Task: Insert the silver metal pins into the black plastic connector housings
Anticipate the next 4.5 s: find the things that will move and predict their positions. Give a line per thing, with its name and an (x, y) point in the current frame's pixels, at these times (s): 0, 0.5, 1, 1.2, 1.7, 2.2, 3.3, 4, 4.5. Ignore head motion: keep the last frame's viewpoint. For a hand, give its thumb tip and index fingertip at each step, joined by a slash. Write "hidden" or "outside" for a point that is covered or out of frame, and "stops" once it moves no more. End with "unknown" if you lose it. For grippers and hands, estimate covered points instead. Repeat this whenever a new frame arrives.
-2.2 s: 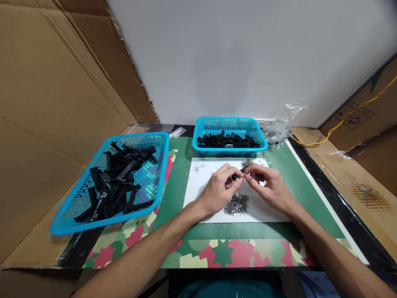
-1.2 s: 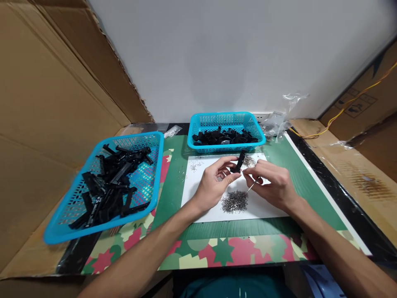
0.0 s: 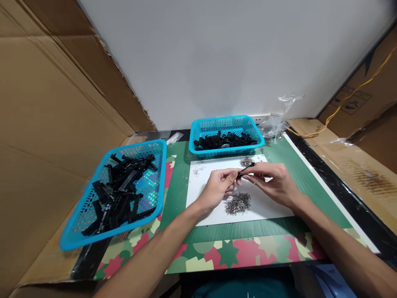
black plastic connector housing: (244, 171) (244, 173) (240, 176) stops
thin metal insertion tool: (255, 183) (253, 183) (247, 175) (247, 175) (248, 176) (250, 179) (251, 180) stops
left hand: (240, 170)/(246, 174) (244, 175)/(243, 164) (239, 179)/(238, 174) (237, 180)/(237, 176) (237, 181)/(237, 177) (237, 181)/(237, 180) stops
right hand: (246, 176)/(242, 176) (247, 174)/(244, 177) (247, 176)/(242, 175) (245, 178)/(239, 170) (246, 177)/(241, 177) (247, 179)/(240, 181) (248, 180)/(240, 179) (248, 182)/(243, 181) (247, 183)/(244, 187)

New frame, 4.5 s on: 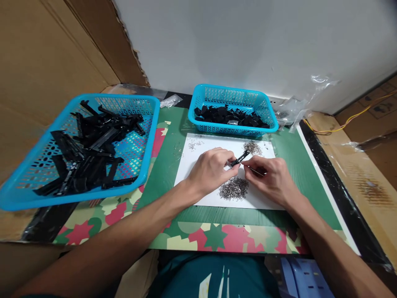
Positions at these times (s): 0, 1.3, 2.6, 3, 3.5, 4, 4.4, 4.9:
black plastic connector housing: (239, 160) (244, 163) (239, 167) (241, 164) (238, 135) (232, 94) hidden hidden
thin metal insertion tool: (253, 170) (263, 149) (251, 153) (254, 156) (266, 140) hidden hidden hidden
left hand: (237, 165)/(234, 165) (240, 168)/(240, 168) (241, 169)/(241, 171) (240, 168)/(240, 168) (227, 141)/(229, 136) (235, 99)/(237, 96) (238, 118)/(241, 112) (122, 115)/(140, 120)
right hand: (247, 169)/(243, 172) (261, 149)/(258, 151) (249, 154)/(250, 158) (254, 150)/(255, 152) (265, 142)/(262, 138) (256, 147)/(249, 148) (262, 149)/(253, 149) (257, 155)/(254, 158)

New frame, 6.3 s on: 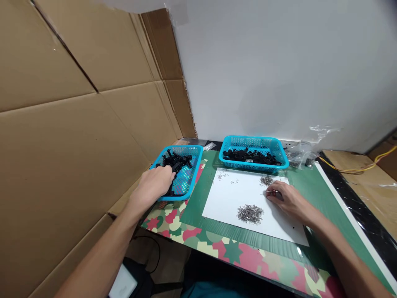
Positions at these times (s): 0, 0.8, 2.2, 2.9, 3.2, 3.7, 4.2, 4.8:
black plastic connector housing: hidden (246, 172) (244, 181) (254, 185) (254, 191) stops
thin metal insertion tool: hidden hidden (260, 189) (273, 183) (270, 190) (267, 192) (268, 190) (273, 181)
left hand: (173, 173)/(168, 179) (250, 169)/(246, 171) (254, 183)/(252, 191) (256, 191)/(245, 198) (257, 198)/(245, 202) (257, 196)/(245, 203) stops
right hand: (268, 194)/(266, 197) (263, 185)/(265, 190) (255, 189)/(256, 192) (266, 184)/(270, 187) (266, 192)/(268, 197) (266, 195)/(264, 198) (263, 192)/(267, 197) (270, 179)/(266, 183)

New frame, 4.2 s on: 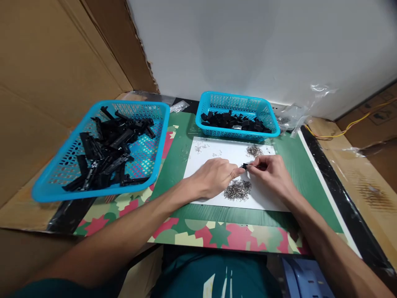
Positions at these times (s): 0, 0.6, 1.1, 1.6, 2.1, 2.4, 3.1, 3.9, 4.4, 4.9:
black plastic connector housing: (244, 167) (242, 167) (243, 168) (244, 167) (237, 156) (234, 148) (233, 147) (235, 146) (234, 150) (234, 150)
thin metal insertion tool: (254, 166) (263, 156) (257, 156) (258, 156) (263, 154) (243, 172) (248, 171) (246, 167) (249, 165) (250, 166)
left hand: (246, 170)/(229, 181) (244, 172)/(229, 181) (244, 172)/(229, 180) (245, 168)/(228, 182) (236, 148)/(225, 170) (232, 144)/(233, 163) (232, 146)/(233, 162) (234, 149)/(234, 164) (237, 156)/(233, 165) (241, 157)/(240, 160)
right hand: (249, 167)/(252, 173) (260, 154)/(254, 157) (253, 152)/(254, 159) (254, 154)/(251, 159) (259, 153)/(255, 161) (243, 173)/(239, 177) (246, 171)/(244, 174) (244, 171)/(245, 176) (247, 167)/(246, 171) (246, 167)/(246, 172)

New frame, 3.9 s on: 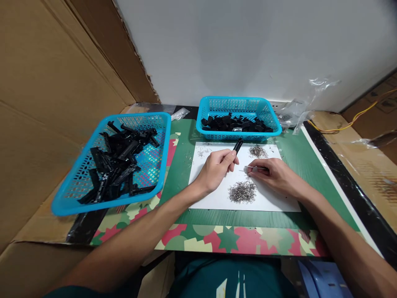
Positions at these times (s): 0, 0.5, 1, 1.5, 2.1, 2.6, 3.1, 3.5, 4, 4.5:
black plastic connector housing: (237, 148) (236, 152) (237, 152) (239, 153) (239, 155) (237, 151) (244, 161) (244, 162) stops
thin metal insertion tool: (250, 167) (254, 165) (254, 166) (255, 159) (257, 159) (265, 163) (259, 178) (258, 179) (255, 182) (254, 185)
left hand: (236, 151)/(238, 166) (240, 158)/(236, 167) (244, 158)/(243, 161) (249, 158)/(246, 163) (253, 164)/(246, 165) (249, 158)/(247, 169) (253, 176)/(247, 179) (253, 176)/(248, 178) (253, 178)/(243, 180) (252, 183)/(242, 183)
right hand: (249, 172)/(250, 176) (251, 167)/(251, 172) (250, 168)/(251, 173) (249, 160)/(248, 165) (249, 160)/(248, 161) (257, 165)/(256, 167) (254, 173)/(250, 177) (253, 176)/(249, 177) (253, 179)/(249, 179) (252, 181)/(246, 178)

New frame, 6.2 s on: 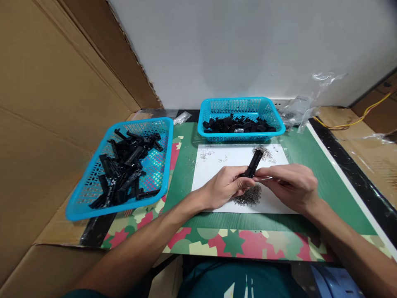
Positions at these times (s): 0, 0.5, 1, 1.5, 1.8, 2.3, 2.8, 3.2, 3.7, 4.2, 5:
black plastic connector housing: (252, 165) (250, 163) (255, 170) (253, 174) (252, 175) (250, 174) (254, 174) (253, 177) (255, 173) (252, 164) (251, 164)
thin metal insertion tool: (262, 178) (262, 179) (265, 179) (265, 178) (264, 179) (263, 177) (266, 175) (268, 176) (267, 173) (266, 164) (270, 154)
left hand: (260, 179)/(252, 189) (259, 179)/(247, 187) (256, 178)/(247, 192) (256, 176)/(248, 192) (255, 176)/(248, 193) (252, 176)/(246, 191) (258, 180)/(245, 191) (258, 181)/(246, 192) (260, 180)/(244, 189) (257, 171)/(252, 153) (246, 171)/(247, 168)
right hand: (259, 175)/(254, 178) (260, 175)/(257, 175) (257, 180)/(255, 180) (257, 181)/(258, 180) (255, 181)/(257, 181) (253, 181)/(257, 181) (253, 188)/(270, 185) (255, 192)/(265, 185) (257, 184)/(268, 185) (259, 165)/(257, 167) (265, 155)/(262, 154)

